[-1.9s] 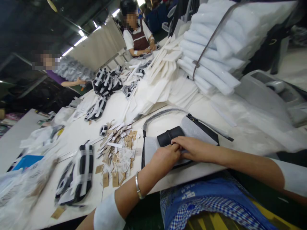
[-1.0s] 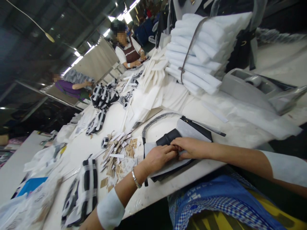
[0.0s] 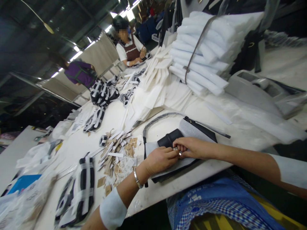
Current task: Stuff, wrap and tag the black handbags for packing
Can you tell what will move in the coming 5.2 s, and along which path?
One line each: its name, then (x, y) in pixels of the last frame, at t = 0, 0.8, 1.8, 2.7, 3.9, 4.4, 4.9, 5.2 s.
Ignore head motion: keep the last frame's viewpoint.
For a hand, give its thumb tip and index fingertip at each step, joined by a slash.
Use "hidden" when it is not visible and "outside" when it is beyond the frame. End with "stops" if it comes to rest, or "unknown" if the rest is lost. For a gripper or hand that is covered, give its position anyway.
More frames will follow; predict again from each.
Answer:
black handbag with grey protective cover: (178, 148) (178, 148) (177, 148) (176, 149) hidden hidden (175, 147) (172, 150)
white rectangular foam pad: hidden hidden hidden hidden hidden hidden (147, 93) (158, 147)
left hand: (177, 160)/(177, 160) (173, 144)/(172, 147) (145, 211)/(148, 203) (175, 172)/(181, 161) unknown

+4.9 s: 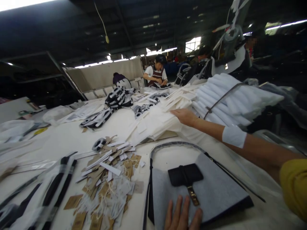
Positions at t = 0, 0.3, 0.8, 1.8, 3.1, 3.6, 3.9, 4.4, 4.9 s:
black handbag with grey protective cover: (193, 188) (190, 191) (194, 196) (190, 195) (190, 194) (186, 186) (186, 185) (184, 184) (188, 188)
white rectangular foam pad: (172, 115) (182, 182) (192, 196) (190, 198) (186, 196) (177, 183) (175, 184) (173, 184) (180, 185)
translucent white paper strip: hidden hidden hidden hidden (252, 213) (229, 197) (227, 218) (223, 216) (216, 222)
left hand: (195, 220)/(201, 213) (192, 228)/(201, 212) (191, 227)/(201, 213) (193, 217)/(205, 202) (188, 211)/(198, 198) (175, 202)/(185, 186) (174, 202)/(185, 187) (173, 201)/(183, 185) (176, 202)/(190, 188)
right hand: (175, 118)/(171, 114) (194, 178)/(181, 168) (197, 210)/(184, 192) (255, 196)/(242, 189) (274, 223)/(245, 198) outside/(227, 209) (226, 212)/(220, 204) outside/(214, 221) (204, 204)/(197, 203)

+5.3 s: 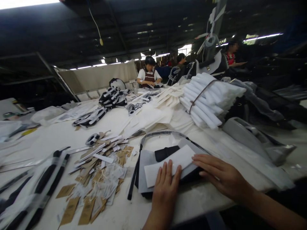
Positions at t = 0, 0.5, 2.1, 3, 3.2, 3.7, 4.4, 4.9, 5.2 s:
white rectangular foam pad: (170, 165) (166, 171) (166, 171) (167, 168) stops
translucent white paper strip: hidden hidden hidden (188, 184) (185, 186) (180, 189) (167, 195) stops
left hand: (173, 180)/(181, 167) (167, 185)/(176, 173) (172, 187)/(182, 171) (171, 191)/(179, 169) (172, 194)/(179, 168) (172, 184)/(180, 170) (185, 185)/(182, 171) (185, 181)/(188, 168) (186, 180)/(187, 168)
right hand: (204, 175)/(193, 165) (192, 178)/(183, 163) unknown

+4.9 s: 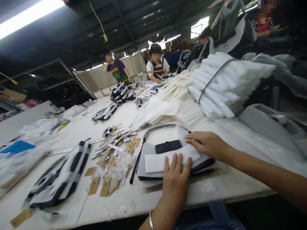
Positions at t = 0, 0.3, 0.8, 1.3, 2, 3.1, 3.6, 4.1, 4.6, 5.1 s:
translucent white paper strip: (213, 198) (213, 198) (213, 198) (213, 198) (213, 198) (213, 198) (213, 198) (220, 202) (218, 211) (218, 196)
left hand: (188, 170)/(191, 159) (188, 170)/(190, 158) (189, 170)/(191, 158) (187, 169)/(189, 159) (190, 172)/(196, 161) (199, 175)/(196, 160) (195, 169)/(196, 161) stops
right hand: (187, 142)/(184, 140) (176, 133)/(176, 123) (183, 132)/(179, 120) (211, 167)/(197, 165) (215, 183)/(207, 178) (204, 169)/(199, 165) (216, 173)/(204, 166) (227, 206)/(211, 198) (234, 227)/(215, 216) (232, 191)/(211, 190)

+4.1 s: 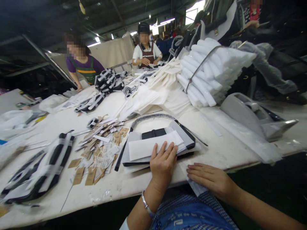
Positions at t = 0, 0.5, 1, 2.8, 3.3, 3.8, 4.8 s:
translucent white paper strip: (194, 179) (192, 186) (191, 174) (178, 142) stops
piece of clear tape: hidden hidden hidden hidden hidden (296, 101) (225, 143)
right hand: (201, 181)/(188, 177) (204, 197)/(190, 191) (204, 169)/(186, 170) (183, 129)/(182, 125) unknown

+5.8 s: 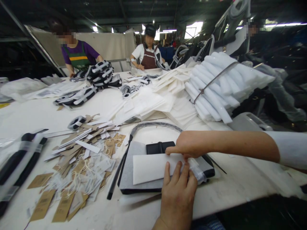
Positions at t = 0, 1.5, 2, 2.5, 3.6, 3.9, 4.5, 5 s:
black handbag with grey protective cover: (165, 166) (165, 165) (166, 165) (165, 165) (167, 163) (170, 160) (166, 159) (160, 157)
white rectangular foam pad: (164, 167) (164, 166) (165, 166) (164, 166) (165, 163) (166, 162) (166, 159) (158, 154)
translucent white paper strip: (196, 169) (192, 164) (194, 166) (192, 164) (193, 167) (196, 170) (192, 159) (182, 144)
piece of clear tape: (177, 155) (179, 150) (181, 149) (179, 148) hidden hidden hidden hidden
left hand: (195, 181)/(193, 173) (194, 179)/(193, 172) (194, 181)/(193, 173) (193, 181)/(192, 172) (144, 184)/(155, 170) (143, 184)/(155, 172) (142, 185)/(156, 172) (147, 185)/(151, 171)
right hand: (185, 157)/(168, 153) (178, 152)/(177, 146) (177, 151)/(169, 138) (176, 150)/(170, 143) (189, 182)/(179, 163) (195, 202)/(185, 194) (196, 214)/(189, 197) (200, 208)/(189, 188)

